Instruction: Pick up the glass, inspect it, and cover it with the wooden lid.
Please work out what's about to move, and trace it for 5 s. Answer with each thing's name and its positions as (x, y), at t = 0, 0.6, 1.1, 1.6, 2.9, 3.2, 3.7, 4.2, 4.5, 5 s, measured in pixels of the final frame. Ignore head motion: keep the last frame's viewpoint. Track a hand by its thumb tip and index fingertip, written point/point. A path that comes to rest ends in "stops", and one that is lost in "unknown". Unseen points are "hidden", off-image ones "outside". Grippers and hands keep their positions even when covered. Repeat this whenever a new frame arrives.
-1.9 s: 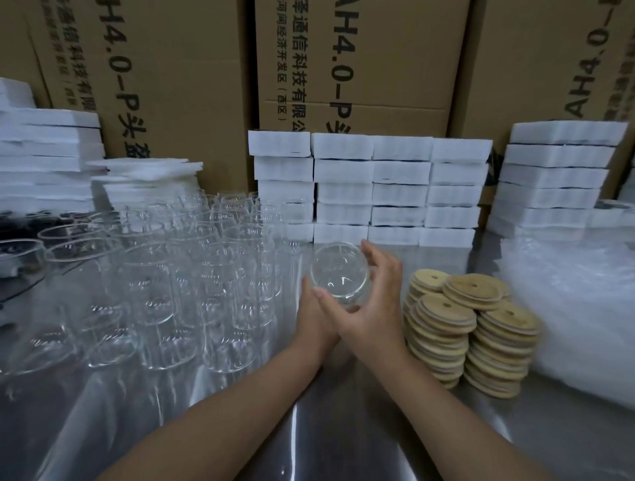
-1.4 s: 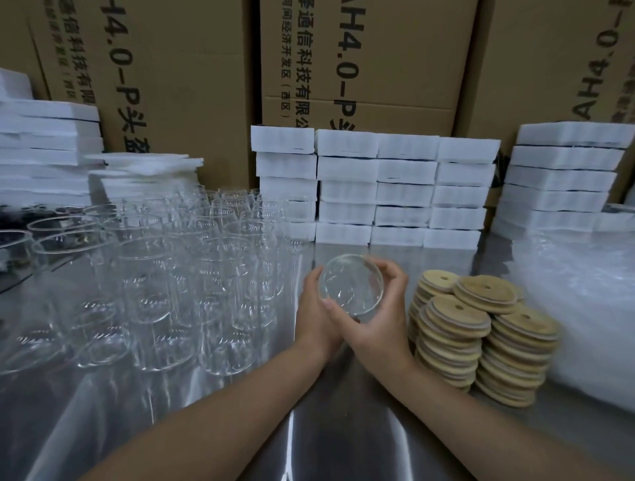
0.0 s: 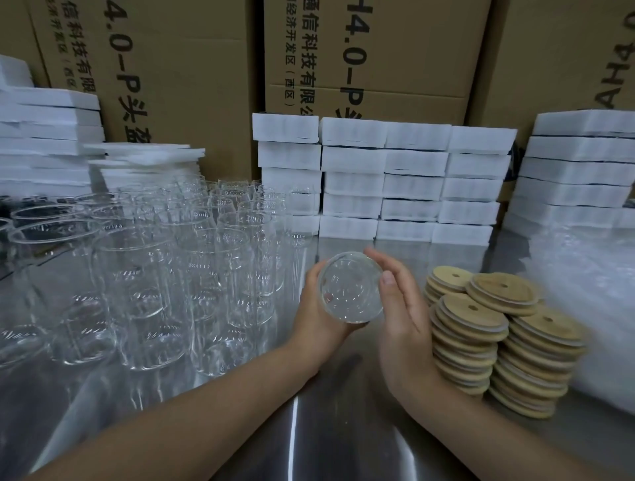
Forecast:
clear glass cup: (350, 288) (364, 285) (366, 267) (345, 276) (373, 285) (372, 285) (371, 285) (355, 281) (364, 283) (372, 285)
left hand: (375, 319)/(340, 264) (371, 312)/(344, 257) (395, 318)/(353, 255) (323, 257)/(343, 273) (344, 270)/(384, 305) (341, 268)/(385, 307) (341, 268)/(384, 308) (329, 269)/(370, 283) (374, 284)/(352, 254) (358, 288)/(368, 285)
right hand: (379, 275)/(365, 252) (346, 281)/(385, 256) (393, 274)/(395, 239) (359, 289)/(369, 258) (354, 281)/(388, 252) (373, 263)/(389, 252) (393, 261)/(386, 248) (384, 275)/(374, 257) (369, 271)/(393, 242) (379, 263)/(399, 243)

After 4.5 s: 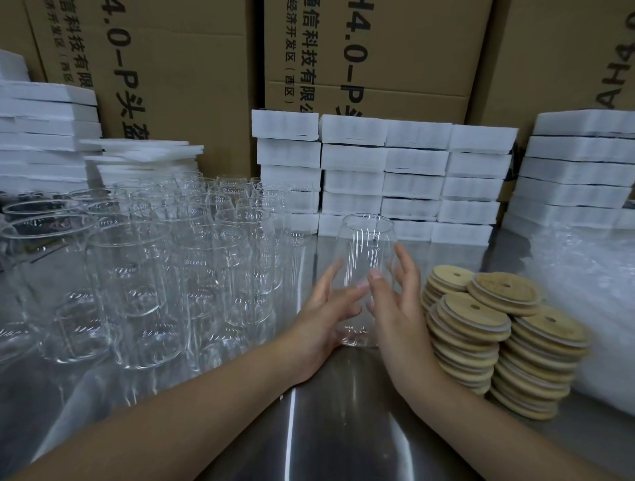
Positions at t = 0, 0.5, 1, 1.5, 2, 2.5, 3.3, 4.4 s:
clear glass cup: (364, 281) (372, 283) (374, 285) (380, 283) (380, 286) (382, 283) (351, 291) (372, 287)
round wooden lid: (505, 290) (505, 290) (505, 290) (505, 290) (505, 290) (505, 290) (503, 292) (393, 233)
left hand: (374, 282)/(352, 252) (358, 286)/(368, 284) (383, 304)/(369, 278) (365, 283)/(369, 293) (362, 285)/(376, 288) (363, 285)/(364, 288) (369, 297)/(347, 266) (400, 334)/(365, 263)
right hand: (369, 269)/(394, 240) (379, 261)/(399, 241) (377, 264)/(399, 249) (370, 261)/(391, 253) (365, 276)/(408, 247) (366, 271)/(400, 243) (465, 272)/(480, 241) (390, 244)/(372, 203)

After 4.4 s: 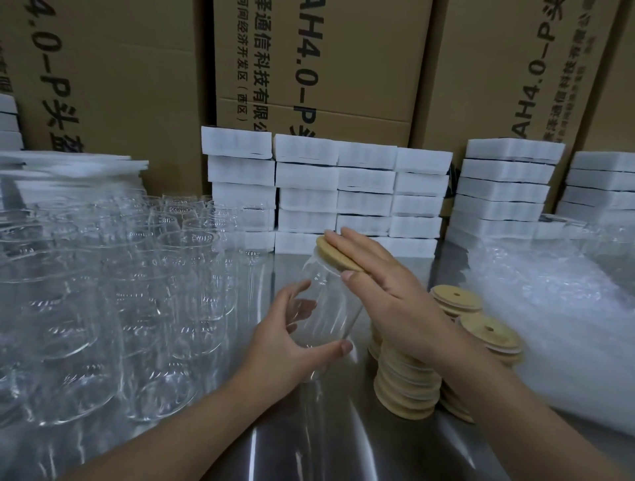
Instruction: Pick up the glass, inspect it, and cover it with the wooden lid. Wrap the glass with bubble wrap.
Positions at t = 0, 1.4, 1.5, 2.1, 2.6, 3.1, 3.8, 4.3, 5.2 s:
clear glass cup: (324, 307) (307, 311) (307, 310) (309, 311) (303, 309) (301, 313) (285, 261) (290, 270) (275, 289)
round wooden lid: (339, 257) (308, 244) (310, 242) (310, 242) (304, 248) (303, 251) (261, 207) (258, 215) (260, 232)
bubble wrap bag: hidden (549, 296) (540, 290) (525, 279) (403, 256) (363, 282) (352, 308) (338, 318) (313, 314)
left hand: (352, 355)/(318, 283) (333, 322)/(301, 283) (336, 316)/(300, 284) (337, 321)/(297, 281) (334, 329)/(264, 252) (335, 308)/(295, 239) (320, 265)/(249, 198) (327, 277)/(247, 202) (316, 288)/(244, 211)
right hand: (339, 266)/(321, 226) (537, 297)/(575, 300) (540, 302)/(562, 310) (539, 272)/(549, 287) (395, 230)/(400, 239) (361, 266)/(355, 244) (328, 331)/(320, 312) (306, 340)/(303, 352) (322, 286)/(303, 295)

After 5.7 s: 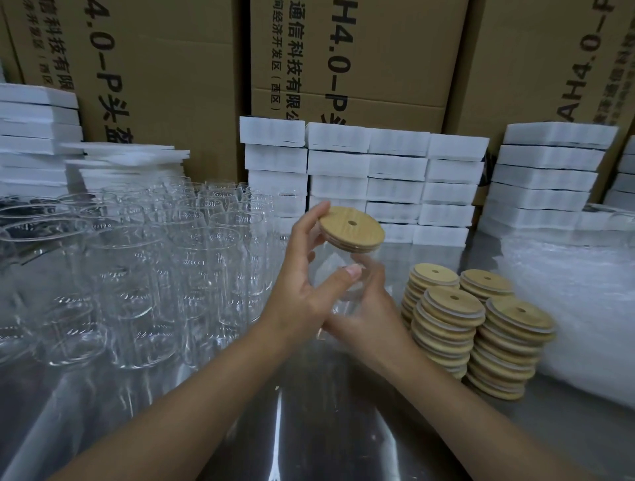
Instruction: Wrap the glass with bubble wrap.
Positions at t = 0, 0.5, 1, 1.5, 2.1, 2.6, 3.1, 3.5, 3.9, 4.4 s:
clear glass cup: (342, 276) (371, 259) (383, 257) (379, 261) (381, 257) (366, 262) (364, 255) (332, 290) (354, 284) (352, 263)
round wooden lid: (351, 229) (415, 212) (434, 213) (426, 204) (405, 196) (374, 211) (384, 202) (322, 236) (369, 230) (358, 214)
bubble wrap bag: (342, 293) (343, 284) (349, 278) (342, 288) (361, 285) (355, 285) (344, 279) (336, 302) (352, 279) (348, 255)
left hand: (358, 265)/(338, 205) (314, 290)/(325, 295) (338, 294)/(346, 296) (304, 278)/(317, 284) (323, 274)/(328, 276) (316, 265)/(319, 246) (392, 313)/(318, 209) (361, 259)/(295, 200) (376, 291)/(304, 197) (371, 315)/(319, 234)
right hand: (303, 309)/(347, 247) (339, 263)/(381, 242) (353, 255)/(391, 237) (345, 258)/(392, 235) (342, 264)/(398, 222) (327, 283)/(383, 234) (338, 263)/(374, 233) (340, 283)/(361, 229) (323, 290)/(384, 215) (329, 250)/(335, 190)

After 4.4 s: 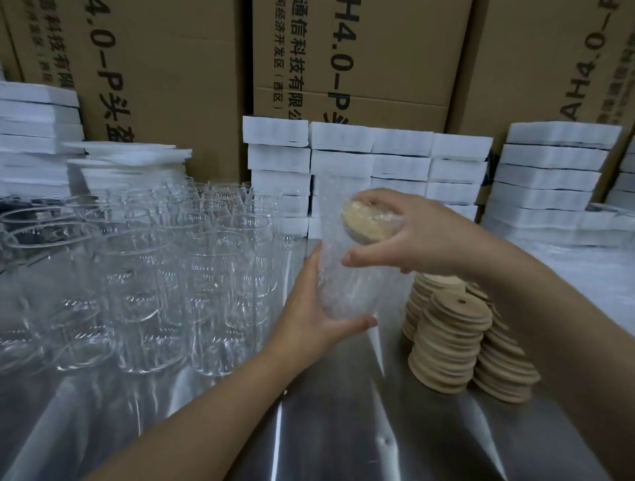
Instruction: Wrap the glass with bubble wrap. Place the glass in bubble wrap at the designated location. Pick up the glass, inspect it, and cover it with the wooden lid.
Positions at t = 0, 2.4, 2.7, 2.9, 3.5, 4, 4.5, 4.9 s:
clear glass cup: (359, 268) hidden hidden (390, 230) stops
round wooden lid: (367, 221) hidden hidden (393, 201) stops
bubble wrap bag: (355, 260) hidden hidden (391, 227) stops
clear glass cup: (217, 301) (277, 254) (359, 239) (345, 273) (325, 285) (337, 287) (339, 288) (333, 278)
left hand: (378, 320)/(325, 239) (371, 344)/(372, 325) (349, 317)/(333, 285) (335, 308)/(319, 273) (328, 317)/(303, 263) (338, 318)/(296, 261) (351, 323)/(300, 256) (354, 318)/(302, 256)
right hand: (339, 257)/(342, 196) (265, 248)/(300, 253) (341, 250)/(361, 259) (321, 283)/(336, 290) (300, 307)/(328, 242) (311, 293)/(350, 253) (347, 254)/(351, 260) (371, 257)/(349, 242)

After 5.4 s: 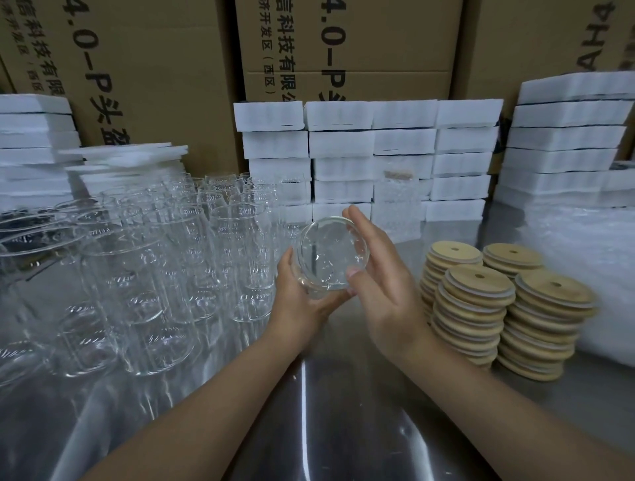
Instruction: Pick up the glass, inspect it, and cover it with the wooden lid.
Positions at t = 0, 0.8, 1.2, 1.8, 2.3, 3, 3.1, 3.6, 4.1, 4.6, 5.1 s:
clear glass cup: (330, 256) (344, 256) (341, 253) (339, 260) (354, 261) (355, 265) (356, 265) (353, 256) (360, 254) (367, 256) (369, 255)
left hand: (362, 293)/(298, 250) (366, 279)/(348, 268) (351, 260)/(350, 273) (308, 241)/(367, 274) (319, 245)/(379, 286) (322, 249)/(380, 292) (323, 249)/(380, 292) (325, 253)/(359, 265) (372, 282)/(344, 241) (353, 268)/(341, 243) (376, 280)/(361, 270)
right hand: (346, 264)/(348, 208) (379, 242)/(384, 214) (370, 244)/(368, 239) (328, 272)/(348, 218) (325, 264)/(361, 223) (355, 239)/(365, 225) (361, 237)/(366, 225) (377, 242)/(361, 225) (357, 234)/(390, 207) (377, 230)/(379, 231) (384, 231)/(383, 231)

